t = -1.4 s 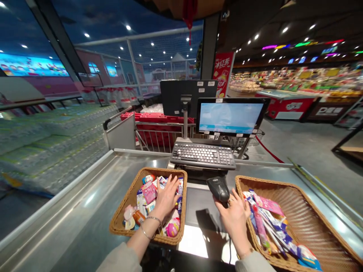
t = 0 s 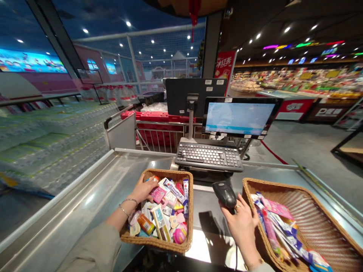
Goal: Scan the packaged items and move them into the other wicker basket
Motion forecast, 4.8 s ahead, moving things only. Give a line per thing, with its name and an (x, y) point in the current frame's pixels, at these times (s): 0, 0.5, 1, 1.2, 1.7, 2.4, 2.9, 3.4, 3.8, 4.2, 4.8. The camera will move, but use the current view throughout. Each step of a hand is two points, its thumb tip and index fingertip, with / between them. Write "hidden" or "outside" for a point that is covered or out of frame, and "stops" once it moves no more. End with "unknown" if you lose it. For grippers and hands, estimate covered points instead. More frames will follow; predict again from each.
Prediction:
black handheld barcode scanner: (225, 194) (225, 194) (225, 195) (226, 195) (223, 197) (221, 198) (220, 198) (220, 200) (221, 200) (230, 201) (254, 207)
small bright pink packet: (158, 194) (161, 190) (173, 185) (180, 183) (194, 181) (201, 181) (201, 181) (202, 182) (203, 182) (208, 183) (228, 187)
left hand: (154, 198)/(159, 188) (160, 196)/(160, 183) (170, 187)/(171, 177) (175, 186)/(176, 176) (189, 185)/(190, 174) (195, 184)/(197, 173) (196, 184)/(197, 173) (197, 185)/(198, 174) (197, 185)/(199, 174) (202, 186)/(204, 175) (221, 189)/(224, 178)
right hand: (223, 203)/(225, 203) (223, 202)/(225, 202) (225, 204)/(226, 201) (227, 205)/(227, 202) (225, 208)/(223, 201) (226, 211)/(221, 202) (225, 212)/(220, 202) (226, 214)/(220, 204) (227, 215)/(222, 206) (233, 215)/(230, 205) (253, 221)/(252, 212)

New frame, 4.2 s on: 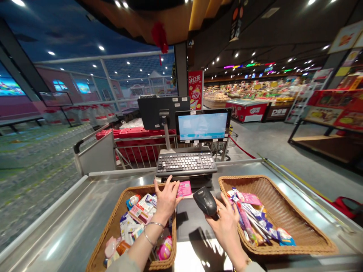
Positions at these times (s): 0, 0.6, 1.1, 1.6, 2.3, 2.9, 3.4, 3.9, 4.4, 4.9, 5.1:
black handheld barcode scanner: (205, 202) (224, 202) (246, 204) (267, 210) (277, 215) (286, 219) (267, 207) (225, 197) (199, 199) (194, 202) (194, 201)
small bright pink packet: (184, 189) (201, 188) (217, 191) (232, 196) (239, 199) (247, 205) (248, 209) stops
left hand: (181, 193)/(181, 182) (197, 193)/(198, 181) (212, 192)/(217, 182) (225, 195)/(231, 185) (234, 200)/(241, 188) (239, 199)/(249, 193) (221, 195)/(229, 187) (190, 200)/(194, 189) (156, 212)/(159, 198) (130, 219)/(138, 203) (132, 220)/(140, 204)
right hand: (208, 214)/(206, 206) (225, 214)/(224, 207) (245, 215)/(246, 209) (264, 218)/(267, 215) (272, 221)/(276, 220) (280, 225)/(285, 226) (261, 213)/(265, 213) (225, 205)/(227, 201) (199, 207)/(200, 206) (192, 209)/(195, 208) (192, 210)/(196, 208)

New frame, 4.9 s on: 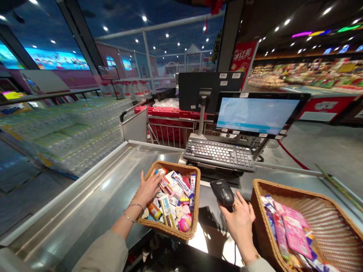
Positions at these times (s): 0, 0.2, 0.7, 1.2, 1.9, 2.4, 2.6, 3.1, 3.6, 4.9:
black handheld barcode scanner: (222, 193) (223, 193) (226, 194) (224, 193) (231, 196) (232, 195) (232, 196) (232, 198) (235, 200) (241, 204)
slim pink and brown box: (165, 185) (165, 185) (165, 185) (166, 186) (171, 187) (179, 182) (180, 180) (191, 178) (206, 178) (226, 180)
left hand: (158, 186)/(166, 176) (159, 187)/(167, 176) (163, 186)/(166, 176) (162, 187)/(162, 180) (164, 186)/(164, 181) (172, 185)/(174, 178) (172, 183)/(176, 176) (184, 182)/(185, 175) (200, 183)/(199, 175) (218, 183)/(218, 176)
right hand: (221, 201)/(223, 200) (220, 201)/(223, 200) (222, 201)/(226, 202) (221, 201)/(224, 201) (229, 204)/(230, 204) (229, 204)/(232, 203) (230, 206)/(232, 204) (232, 207)/(233, 204) (236, 212)/(237, 205) (245, 219)/(241, 211)

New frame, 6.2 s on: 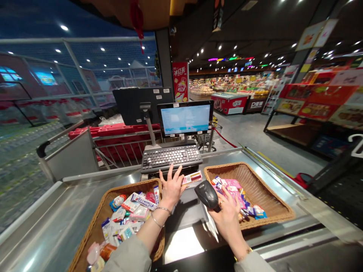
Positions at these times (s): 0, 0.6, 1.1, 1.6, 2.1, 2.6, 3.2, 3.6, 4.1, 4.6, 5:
black handheld barcode scanner: (206, 194) (227, 194) (249, 195) (263, 198) (245, 188) (215, 184) (187, 189) (180, 192) (183, 193) stops
slim pink and brown box: (192, 178) (208, 177) (219, 182) (232, 192) stops
white and orange chocolate box: (131, 204) (131, 204) (131, 204) (131, 204) (131, 204) (131, 204) (131, 204) (131, 204) (131, 204) (132, 211) (134, 212)
left hand: (186, 183)/(185, 177) (203, 180)/(202, 174) (213, 181)/(215, 176) (217, 176)/(226, 170) (205, 177)/(205, 167) (180, 187)/(177, 174) (140, 207)/(137, 194) (131, 213)/(120, 202) (135, 214)/(120, 201) (131, 217)/(123, 219) (134, 222)/(126, 203)
right hand: (211, 206)/(208, 200) (227, 203)/(227, 196) (246, 204)/(250, 199) (258, 203)/(260, 201) (242, 194)/(245, 193) (214, 192)/(218, 189) (187, 198)/(190, 194) (180, 202)/(184, 199) (182, 203)/(187, 199) stops

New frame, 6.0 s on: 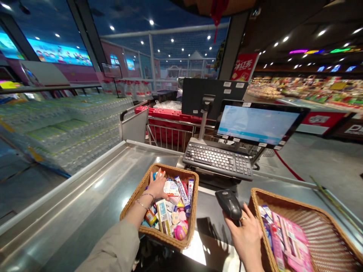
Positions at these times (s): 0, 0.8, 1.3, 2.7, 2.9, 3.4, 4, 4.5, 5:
black handheld barcode scanner: (229, 205) (226, 203) (235, 206) (242, 218) (245, 219) (273, 231) (322, 257) outside outside
white and orange chocolate box: (171, 188) (177, 178) (194, 176) (212, 179) (214, 179) (227, 183) (252, 192) (269, 203) (282, 216)
left hand: (171, 200)/(168, 182) (175, 187)/(172, 172) (193, 185)/(189, 168) (212, 187)/(208, 170) (213, 188)/(210, 171) (226, 193)/(226, 174) (252, 201)/(254, 181) (268, 211)/(275, 192) (277, 222)/(294, 203)
right hand: (227, 214)/(229, 212) (225, 213)/(226, 209) (237, 219)/(237, 211) (247, 234)/(243, 224) (250, 235)/(246, 224) (272, 244)/(274, 234) (313, 266)/(322, 260) outside outside

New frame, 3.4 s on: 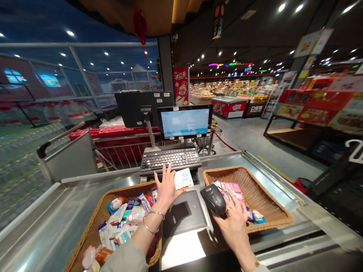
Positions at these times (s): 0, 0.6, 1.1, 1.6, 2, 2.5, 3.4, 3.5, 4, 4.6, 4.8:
black handheld barcode scanner: (213, 199) (238, 200) (254, 202) (265, 205) (273, 207) (249, 198) (195, 194) (193, 194) (189, 200) (194, 204) (193, 206)
white and orange chocolate box: (183, 179) (201, 177) (214, 180) (224, 185) (226, 181) (217, 186) stops
left hand: (181, 188)/(176, 172) (200, 184)/(196, 169) (211, 186)/(211, 170) (219, 191)/(222, 172) (222, 184)/(226, 169) (206, 186)/(207, 172) (152, 209)/(149, 193) (144, 213)/(143, 197) (134, 229)/(135, 207) (135, 229)/(136, 209) (135, 229)/(134, 210)
right hand: (214, 210)/(215, 201) (235, 209)/(239, 202) (248, 210)/(254, 205) (258, 213)/(264, 209) (266, 214)/(274, 210) (244, 207)/(249, 203) (194, 203)/(196, 200) (192, 203)/(195, 201) (188, 209)/(193, 204) (192, 215)/(198, 209) (191, 216)/(198, 209)

